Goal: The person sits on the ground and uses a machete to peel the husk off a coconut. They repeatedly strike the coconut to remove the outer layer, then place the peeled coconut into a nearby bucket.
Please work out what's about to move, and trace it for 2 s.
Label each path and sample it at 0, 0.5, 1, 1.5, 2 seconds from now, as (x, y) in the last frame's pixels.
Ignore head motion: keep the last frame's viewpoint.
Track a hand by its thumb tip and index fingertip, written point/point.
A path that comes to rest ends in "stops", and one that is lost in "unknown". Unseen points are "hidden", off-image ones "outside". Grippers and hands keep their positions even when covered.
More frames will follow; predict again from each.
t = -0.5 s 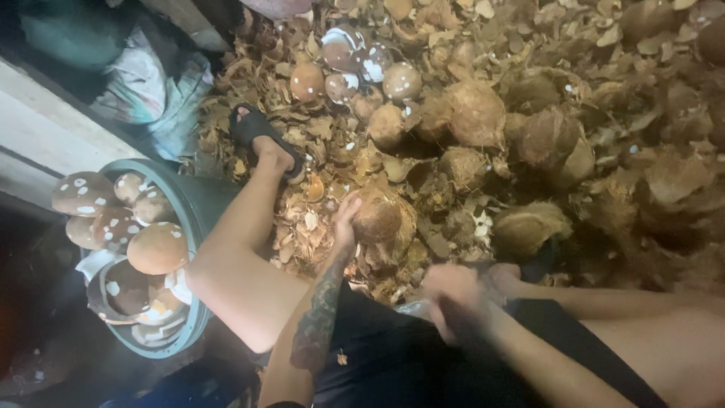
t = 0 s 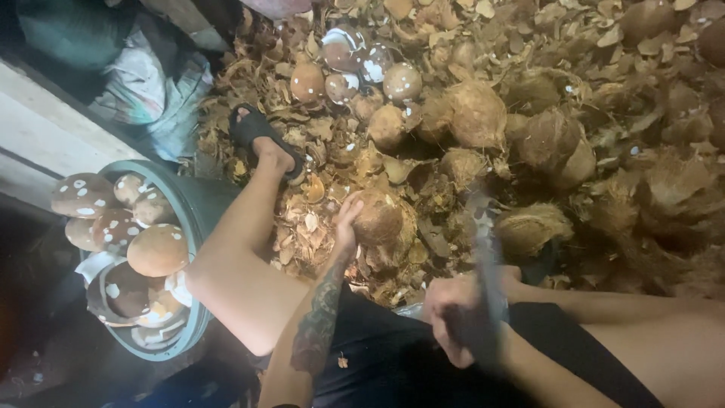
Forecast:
machete: (488, 272) (421, 261) (411, 249) (413, 243) (420, 253)
right hand: (423, 320)/(431, 322) (410, 288)/(413, 276) (416, 295)/(415, 282) (398, 263)/(402, 264) (419, 290)/(415, 292)

